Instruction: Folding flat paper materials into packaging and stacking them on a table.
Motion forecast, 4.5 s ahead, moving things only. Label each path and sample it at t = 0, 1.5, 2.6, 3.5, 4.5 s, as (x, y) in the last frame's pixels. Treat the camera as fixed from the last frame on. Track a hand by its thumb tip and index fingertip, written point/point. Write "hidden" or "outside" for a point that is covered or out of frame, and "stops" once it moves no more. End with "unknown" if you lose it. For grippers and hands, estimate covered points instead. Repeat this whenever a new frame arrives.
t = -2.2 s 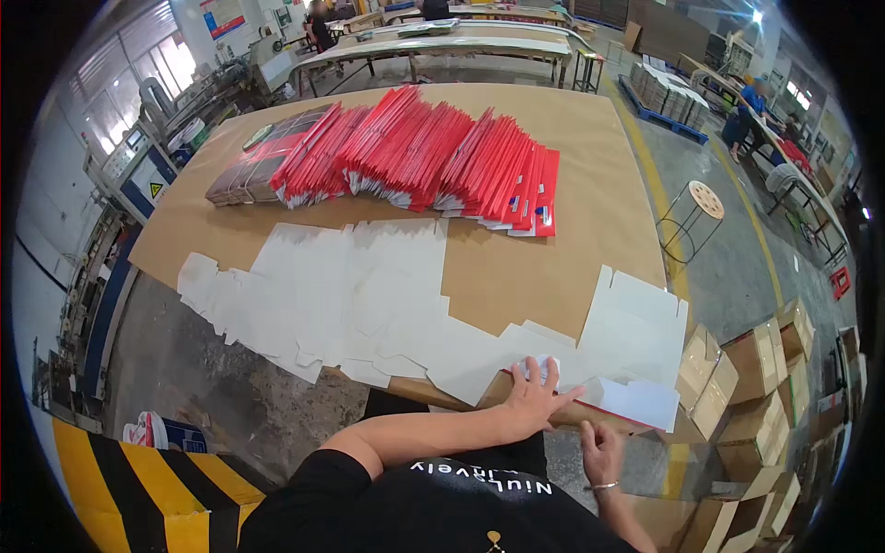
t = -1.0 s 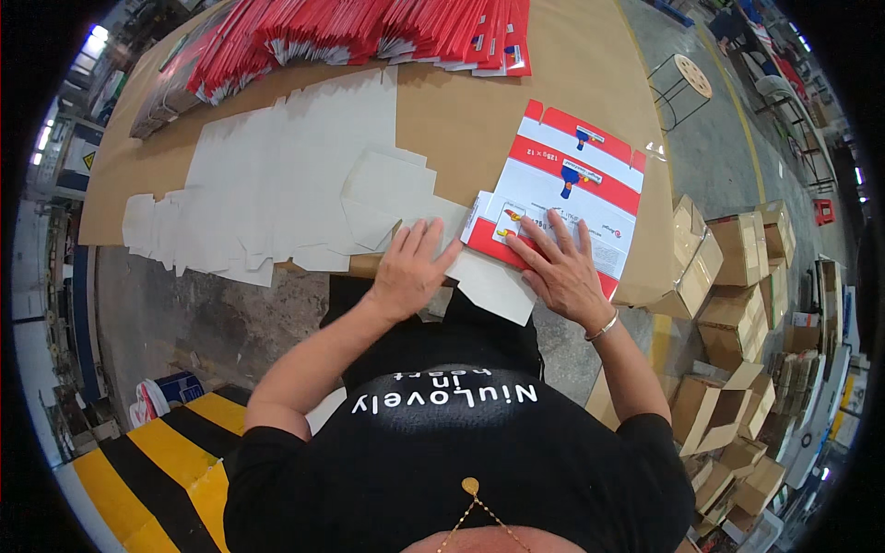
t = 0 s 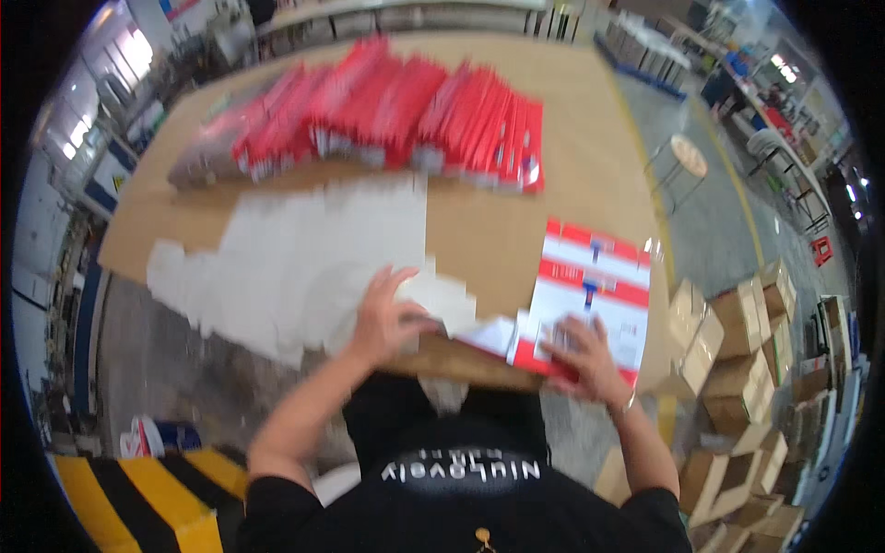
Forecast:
red and white printed carton blank: (578, 304) (582, 277) (546, 146) stops
red and white printed carton blank: (362, 256) (362, 256) (362, 256) (537, 327) (597, 321)
left hand: (424, 328)/(416, 307) (512, 309)/(510, 269) (497, 335)/(502, 310) (492, 389)/(510, 342) (513, 353)/(536, 317)
right hand: (552, 380)/(545, 344) (610, 341)/(608, 311) (448, 259)/(430, 218) (607, 388)/(600, 377) (560, 368)/(562, 360)

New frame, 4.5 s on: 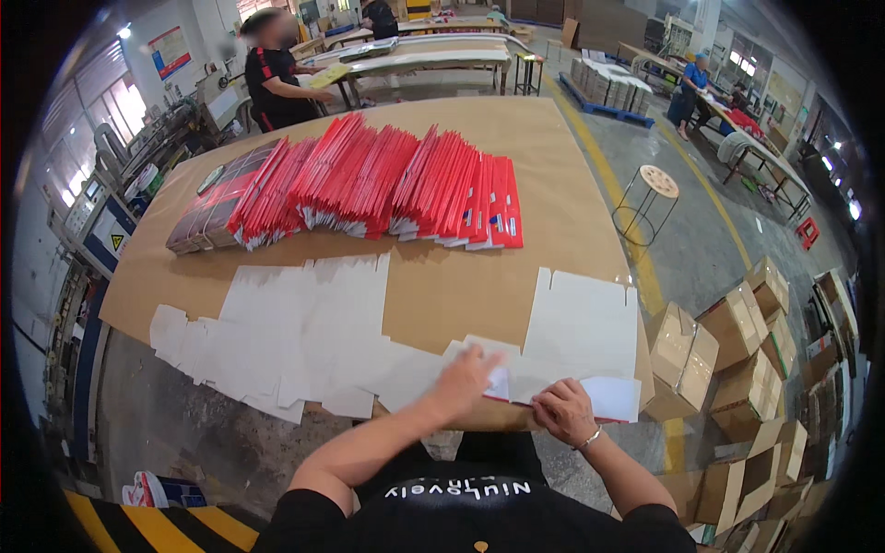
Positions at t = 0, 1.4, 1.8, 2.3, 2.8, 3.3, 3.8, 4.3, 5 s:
red and white printed carton blank: (560, 357) (537, 334) (535, 349) (537, 348) (536, 346) (540, 351) (574, 319) (570, 263) (503, 201)
left hand: (492, 399)/(509, 364) (444, 396)/(453, 390) (453, 401)/(451, 388) (401, 359)/(368, 328) (458, 391)/(476, 360) (473, 388)/(482, 357) (470, 349)/(460, 316) (465, 372)/(466, 344) (462, 379)/(462, 349)
right hand: (536, 407)/(537, 399) (535, 406)/(529, 378) (525, 411)/(518, 375) (525, 416)/(512, 382) (523, 408)/(493, 387) (514, 412)/(495, 387) (614, 383)/(617, 352) (617, 290)/(621, 257) (374, 389)/(357, 356)

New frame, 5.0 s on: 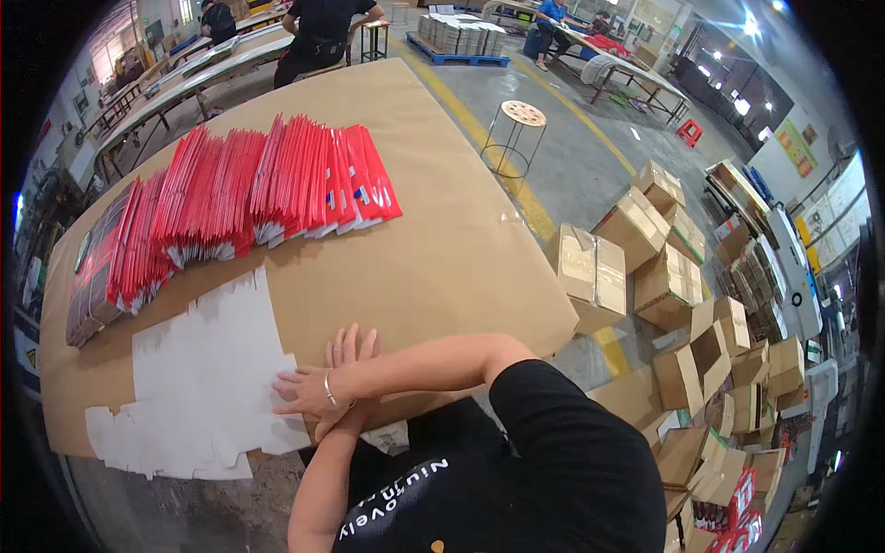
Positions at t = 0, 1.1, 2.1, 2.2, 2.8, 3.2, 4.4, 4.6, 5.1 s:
red and white printed carton blank: (228, 376) (431, 309) (463, 331) (464, 330) (367, 329) (397, 312) (390, 331) (395, 332) (399, 328)
left hand: (383, 366)/(371, 336) (402, 367)/(389, 365) (445, 423)/(453, 374) (448, 421)/(454, 371) (351, 435)/(319, 398) (344, 408)/(347, 398) (272, 383)/(229, 376) (285, 375)/(272, 364) (357, 396)/(347, 362)
right hand: (304, 409)/(275, 381) (489, 332)/(506, 301) (458, 388)/(450, 402) (462, 383)/(457, 390) (384, 393)/(361, 368) (433, 378)/(405, 367) (421, 385)/(390, 367) (422, 383)/(387, 373) (427, 392)/(380, 394)

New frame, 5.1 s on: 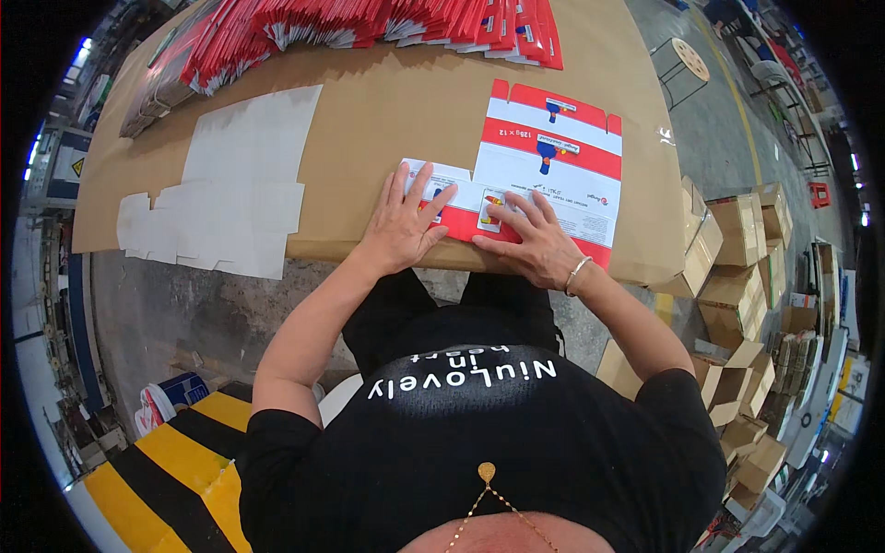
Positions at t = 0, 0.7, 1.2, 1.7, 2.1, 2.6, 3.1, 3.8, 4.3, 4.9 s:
red and white printed carton blank: (536, 177) (525, 182) (606, 186) (524, 28) (527, 23) stops
red and white printed carton blank: (249, 187) (249, 187) (249, 187) (249, 187) (249, 187) (232, 196) (460, 204) (532, 193) (580, 217) (486, 161)
left hand: (446, 229)/(453, 189) (465, 168)/(443, 131) (435, 184)/(431, 149) (432, 189)/(430, 156) (442, 186)/(437, 156) (286, 251)/(275, 229) (480, 277)/(479, 236) (421, 253)/(460, 225) (495, 293)/(529, 248) (394, 264)/(375, 197)
right hand: (519, 258)/(474, 237) (531, 260)/(505, 234) (673, 204)/(670, 171) (555, 35)/(562, 33) (559, 37)/(568, 31) (593, 129)/(593, 114) (561, 263)/(556, 244) (499, 263)/(491, 248) (522, 276)/(523, 277) (452, 243)/(446, 195)

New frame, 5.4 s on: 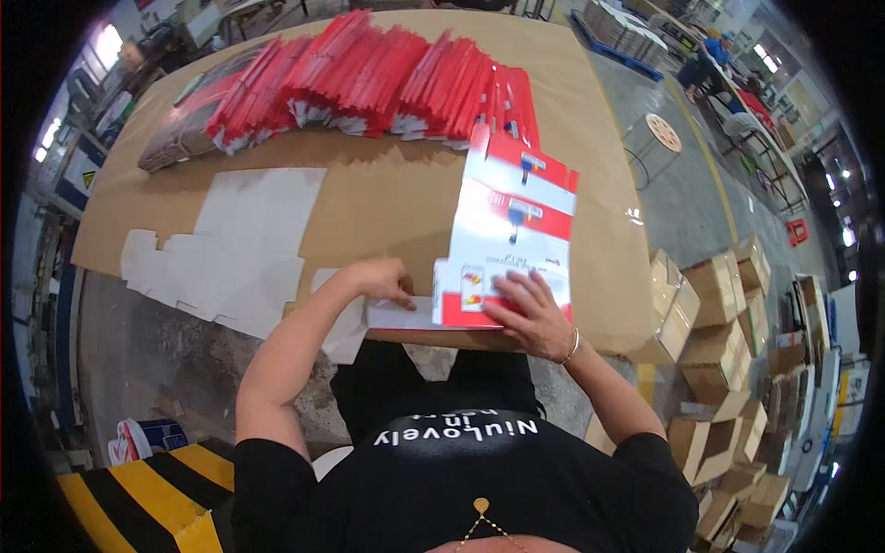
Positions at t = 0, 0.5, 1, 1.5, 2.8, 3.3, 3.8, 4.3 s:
red and white printed carton blank: (498, 242) (502, 264) (501, 261) (505, 261) (560, 175) (518, 174) (507, 139) (522, 108)
left hand: (408, 306)/(407, 292) (348, 337)/(358, 306) (403, 286)/(411, 255) (430, 299)/(437, 267) (422, 276)/(416, 253) (432, 242)/(430, 225) (426, 250)/(426, 233) (402, 254)/(404, 229)
right hand: (506, 332)/(489, 305) (491, 333)/(481, 297) (491, 323)/(457, 301) (485, 331)/(454, 313) (482, 194)/(467, 170) (328, 236)/(308, 229) (289, 277)/(273, 271) (513, 117)/(517, 107)

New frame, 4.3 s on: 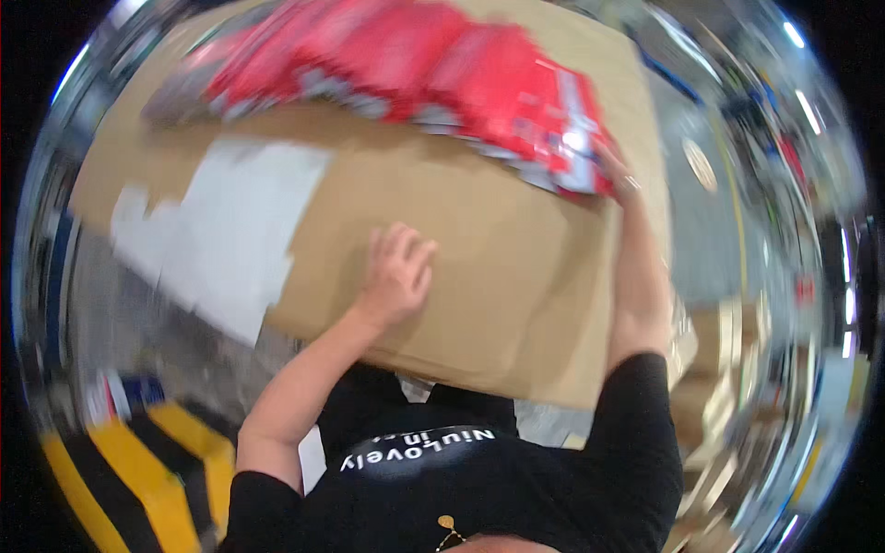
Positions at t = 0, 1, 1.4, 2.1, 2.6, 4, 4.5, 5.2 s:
red and white printed carton blank: (581, 135) (649, 283) (633, 172) (602, 164) stops
red and white printed carton blank: (228, 235) (228, 235) (228, 235) (233, 214) (419, 285) (554, 351) (488, 287) (497, 285)
left hand: (410, 277)/(419, 249) (560, 181)/(584, 171) (539, 206)/(571, 193) (227, 317)/(218, 286) (463, 406)/(461, 383) (469, 408)/(506, 375) (383, 391)/(381, 321) (390, 325)/(390, 304)
right hand: (568, 143)/(572, 130) (700, 331)/(705, 305) (570, 148)/(575, 143) (481, 533)/(460, 551) (469, 384)/(467, 359) (504, 393)/(487, 401) (461, 371)/(463, 331) (486, 383)/(472, 361)

